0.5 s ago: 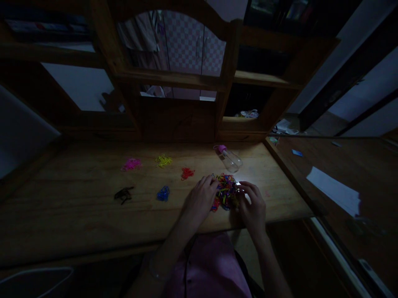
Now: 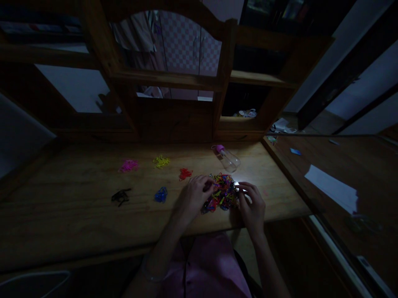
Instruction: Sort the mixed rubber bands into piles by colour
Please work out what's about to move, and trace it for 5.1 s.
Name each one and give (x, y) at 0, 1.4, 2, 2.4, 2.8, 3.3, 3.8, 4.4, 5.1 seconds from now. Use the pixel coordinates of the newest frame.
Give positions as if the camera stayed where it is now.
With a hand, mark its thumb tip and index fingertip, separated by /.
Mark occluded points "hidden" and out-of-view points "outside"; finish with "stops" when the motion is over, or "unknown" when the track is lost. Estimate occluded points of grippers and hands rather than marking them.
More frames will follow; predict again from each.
small bunch of pink rubber bands: (215, 185) (214, 187) (213, 189) (215, 189) (218, 188) (223, 188) (226, 189) (225, 188) (229, 189)
blue rubber band: hidden hidden hidden (210, 189) (208, 187) (205, 189) (196, 188) (163, 190) (169, 200)
left hand: (214, 187)/(215, 185) (212, 188)/(215, 185) (214, 191)/(217, 186) (211, 189)/(212, 186) (207, 189)/(212, 181) (206, 189)/(209, 184) (196, 187)/(197, 182) (156, 194)/(166, 184) (133, 166)/(138, 160)
right hand: (243, 193)/(237, 188) (221, 192)/(218, 183) (219, 195)/(213, 190) (224, 192)/(222, 190) (227, 192)/(226, 188) (227, 192)/(227, 189) (227, 192)/(227, 189) (227, 192)/(226, 189) (230, 193)/(229, 190)

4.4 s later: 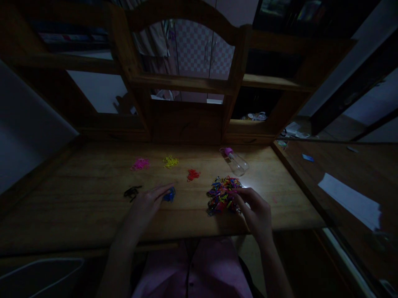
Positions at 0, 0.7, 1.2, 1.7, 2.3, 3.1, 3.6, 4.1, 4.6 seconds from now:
small bunch of pink rubber bands: (234, 192) (237, 193) (232, 193) (218, 199) (216, 202) (164, 170) (137, 165) hidden hidden
blue rubber band: (172, 190) (178, 199) hidden hidden hidden hidden hidden hidden hidden
yellow rubber band: hidden hidden hidden (208, 203) (211, 205) (151, 207) (150, 201) (157, 203) (168, 162)
left hand: (165, 193)/(174, 184) (144, 164)/(149, 159) (180, 204)/(188, 201) (206, 207)/(207, 198) (208, 205)/(205, 206) (152, 209)/(151, 203) (148, 207)/(150, 202) (152, 206)/(153, 203) (169, 164)/(169, 162)
right hand: (235, 196)/(234, 192) (238, 197)/(238, 194) (233, 197)/(232, 194) (223, 200)/(219, 199) (221, 201)/(219, 202) (163, 169)/(166, 168) (153, 151)/(152, 150) (229, 178)/(227, 177) (267, 200)/(263, 197)

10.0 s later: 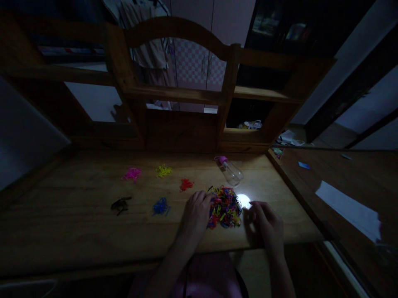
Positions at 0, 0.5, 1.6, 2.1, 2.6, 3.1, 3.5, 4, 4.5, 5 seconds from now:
blue rubber band: hidden hidden hidden (213, 198) (191, 209) (164, 204) hidden hidden hidden hidden
left hand: (212, 203)/(217, 197) (210, 198)/(213, 195) (212, 200)/(213, 201) (211, 199)/(212, 199) (186, 211)/(190, 208) (157, 213)/(163, 207) (176, 205)/(175, 203) (210, 197)/(209, 196) (204, 194)/(205, 194) (201, 202)/(203, 202)

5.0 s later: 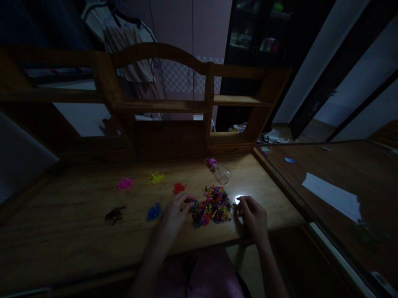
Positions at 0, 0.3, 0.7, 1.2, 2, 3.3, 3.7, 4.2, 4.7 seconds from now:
blue rubber band: hidden hidden hidden (187, 202) (153, 213) hidden hidden hidden hidden
left hand: (193, 202)/(195, 202) (199, 209)/(201, 208) (201, 209)/(202, 210) (181, 203)/(184, 202) (151, 218)/(153, 213) (151, 214)/(154, 213) stops
right hand: (242, 200)/(238, 202) (242, 199)/(238, 201) (243, 199)/(238, 201) (232, 216)/(230, 216) (222, 223)/(219, 221) (221, 218)/(223, 218) (229, 215)/(231, 217) (223, 215)/(223, 215) (226, 215)/(226, 216)

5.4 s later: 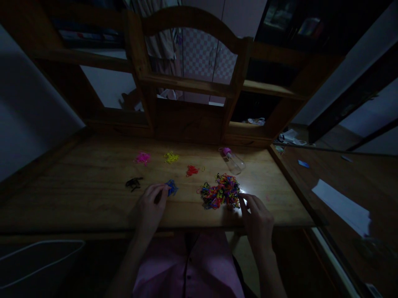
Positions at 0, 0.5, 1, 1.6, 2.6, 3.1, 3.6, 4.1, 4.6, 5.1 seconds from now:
small bunch of blue rubber bands: hidden (217, 207) (209, 214) hidden (162, 195) stops
left hand: (167, 189)/(169, 189) (196, 209)/(198, 196) (204, 219)/(214, 216) (203, 216)/(206, 221) (166, 207)/(167, 203) (167, 207)/(167, 204) stops
right hand: (242, 201)/(239, 197) (225, 209)/(223, 207) (211, 217)/(205, 216) (205, 220)/(202, 223) (239, 199)/(241, 200) (238, 195)/(238, 198) (243, 196)/(244, 198) (237, 198)/(236, 199) (241, 195)/(237, 190) (244, 197)/(242, 191)

